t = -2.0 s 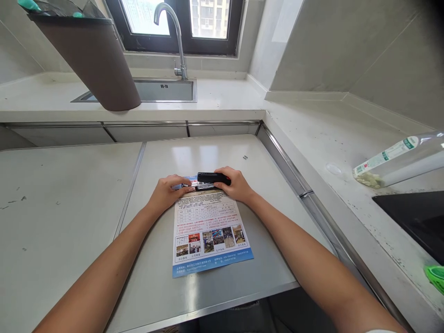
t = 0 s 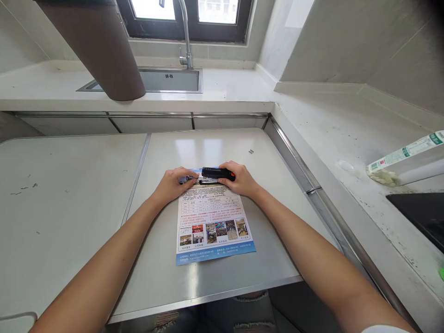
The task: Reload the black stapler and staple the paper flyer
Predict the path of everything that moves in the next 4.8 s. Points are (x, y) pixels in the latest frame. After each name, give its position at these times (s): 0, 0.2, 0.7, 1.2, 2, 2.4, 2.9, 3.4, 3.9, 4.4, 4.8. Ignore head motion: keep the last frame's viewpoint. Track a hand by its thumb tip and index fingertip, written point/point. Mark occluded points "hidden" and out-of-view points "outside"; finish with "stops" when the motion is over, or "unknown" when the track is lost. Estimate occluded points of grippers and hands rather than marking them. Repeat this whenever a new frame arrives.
black stapler with orange button: (216, 175) (217, 175) (216, 175) (224, 170) (223, 162) (237, 157) (233, 160) (230, 177) (221, 187) (218, 188) (217, 190)
printed paper flyer: (212, 215) (212, 215) (212, 214) (215, 214) (214, 213) (212, 211) (203, 218) (207, 212) (207, 216) stops
left hand: (196, 180)/(198, 178) (196, 180)/(198, 177) (197, 181)/(200, 179) (195, 180)/(197, 177) (192, 173)/(194, 165) (185, 175)/(193, 167) (186, 174)/(193, 173) stops
right hand: (218, 180)/(217, 172) (218, 180)/(217, 172) (219, 179)/(217, 171) (226, 172)/(224, 167) (225, 165)/(226, 159) (240, 158)/(241, 152) (238, 163)/(231, 154) (226, 166)/(232, 177) (217, 175)/(225, 188) (215, 176)/(224, 192) (214, 178)/(223, 193)

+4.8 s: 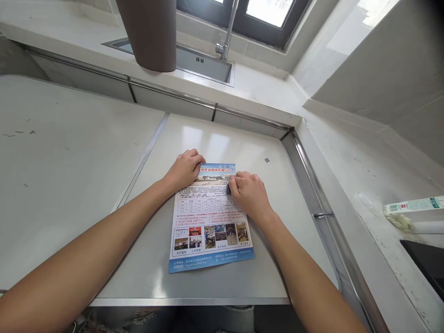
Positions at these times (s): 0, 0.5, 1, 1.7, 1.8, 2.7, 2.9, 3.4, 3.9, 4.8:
black stapler with orange button: (230, 190) (232, 189) (232, 189) (232, 189) (232, 190) (231, 190) (231, 189) (232, 188) (245, 182) (249, 168)
right hand: (231, 177)/(236, 194) (232, 177)/(236, 193) (233, 177)/(236, 193) (232, 178)/(234, 193) (232, 178)/(235, 193) (231, 179)/(232, 190) (229, 180)/(232, 189) (231, 176)/(231, 188) (248, 165)/(245, 178) (251, 171)/(251, 165)

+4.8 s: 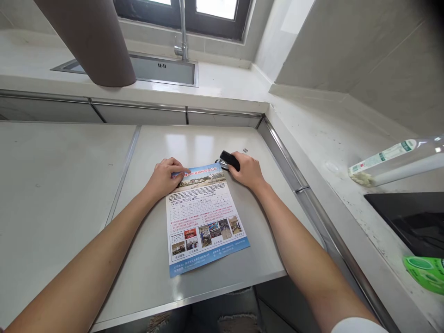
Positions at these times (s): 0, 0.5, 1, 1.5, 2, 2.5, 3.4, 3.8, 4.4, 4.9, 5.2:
black stapler with orange button: (230, 162) (208, 167) (202, 177) (205, 177) (212, 176) (247, 165) stops
printed paper flyer: (202, 214) (203, 215) (205, 216) (205, 216) (213, 213) (247, 194) stops
left hand: (182, 173)/(191, 173) (185, 173)/(185, 172) (175, 167)/(182, 170) (179, 165)/(183, 170) (179, 165)/(183, 170) (178, 165)/(182, 170) (161, 153)/(166, 156) (163, 153)/(167, 157) stops
right hand: (230, 165)/(229, 159) (210, 170)/(207, 157) (204, 178)/(199, 168) (233, 151)/(233, 164) (215, 180)/(211, 172) (250, 169)/(247, 162) (267, 141)/(260, 156) (272, 140)/(262, 154) (264, 142)/(257, 156) stops

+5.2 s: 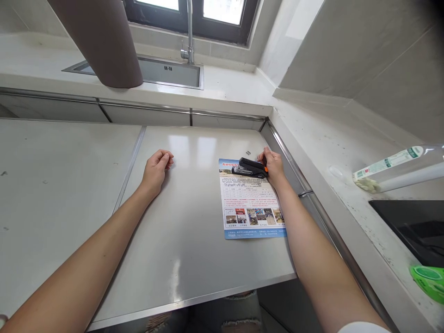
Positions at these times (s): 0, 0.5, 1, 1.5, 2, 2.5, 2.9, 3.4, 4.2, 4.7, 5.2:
right hand: (267, 145)/(260, 160) (267, 146)/(260, 160) (266, 146)/(260, 160) (266, 146)/(260, 160) (266, 146)/(260, 160) (266, 146)/(259, 160) (260, 149)/(256, 163) (258, 149)/(255, 163) (257, 149)/(255, 163) (252, 152)/(252, 165) (249, 151)/(250, 165)

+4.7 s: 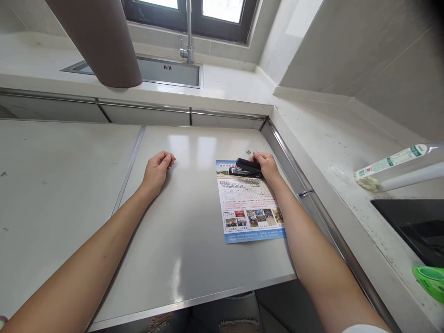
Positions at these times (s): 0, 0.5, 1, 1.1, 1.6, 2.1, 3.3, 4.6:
black stapler with orange button: (247, 168) (243, 170) (241, 170) (243, 170) (219, 170) (193, 175) stops
printed paper flyer: (248, 199) (245, 202) (245, 202) (245, 202) (216, 202) (190, 210) stops
left hand: (171, 156)/(174, 162) (171, 156)/(175, 162) (172, 157)/(175, 162) (172, 157)/(175, 162) (172, 156)/(175, 162) (161, 153)/(162, 157) stops
right hand: (253, 151)/(252, 164) (249, 150)/(250, 165) (245, 166)/(244, 170) (247, 176)/(244, 171) (221, 179)/(221, 173) (218, 168)/(216, 159) (208, 153)/(206, 160) (202, 184)/(197, 173)

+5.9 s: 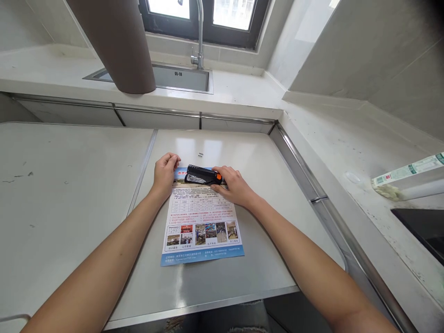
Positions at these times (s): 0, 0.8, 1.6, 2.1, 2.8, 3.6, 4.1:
black stapler with orange button: (203, 176) (206, 177) (207, 176) (206, 176) (205, 174) (212, 171) (212, 171)
left hand: (178, 158)/(180, 163) (190, 166)/(193, 172) (173, 151)/(187, 163) (169, 150)/(185, 162) (173, 150)/(187, 161) (193, 161)/(195, 158) (193, 161)/(196, 158)
right hand: (213, 185)/(210, 172) (218, 179)/(223, 177) (218, 177)/(221, 178) (216, 179)/(219, 176) (223, 178)/(213, 173) (226, 178)/(220, 174) (224, 178)/(212, 167)

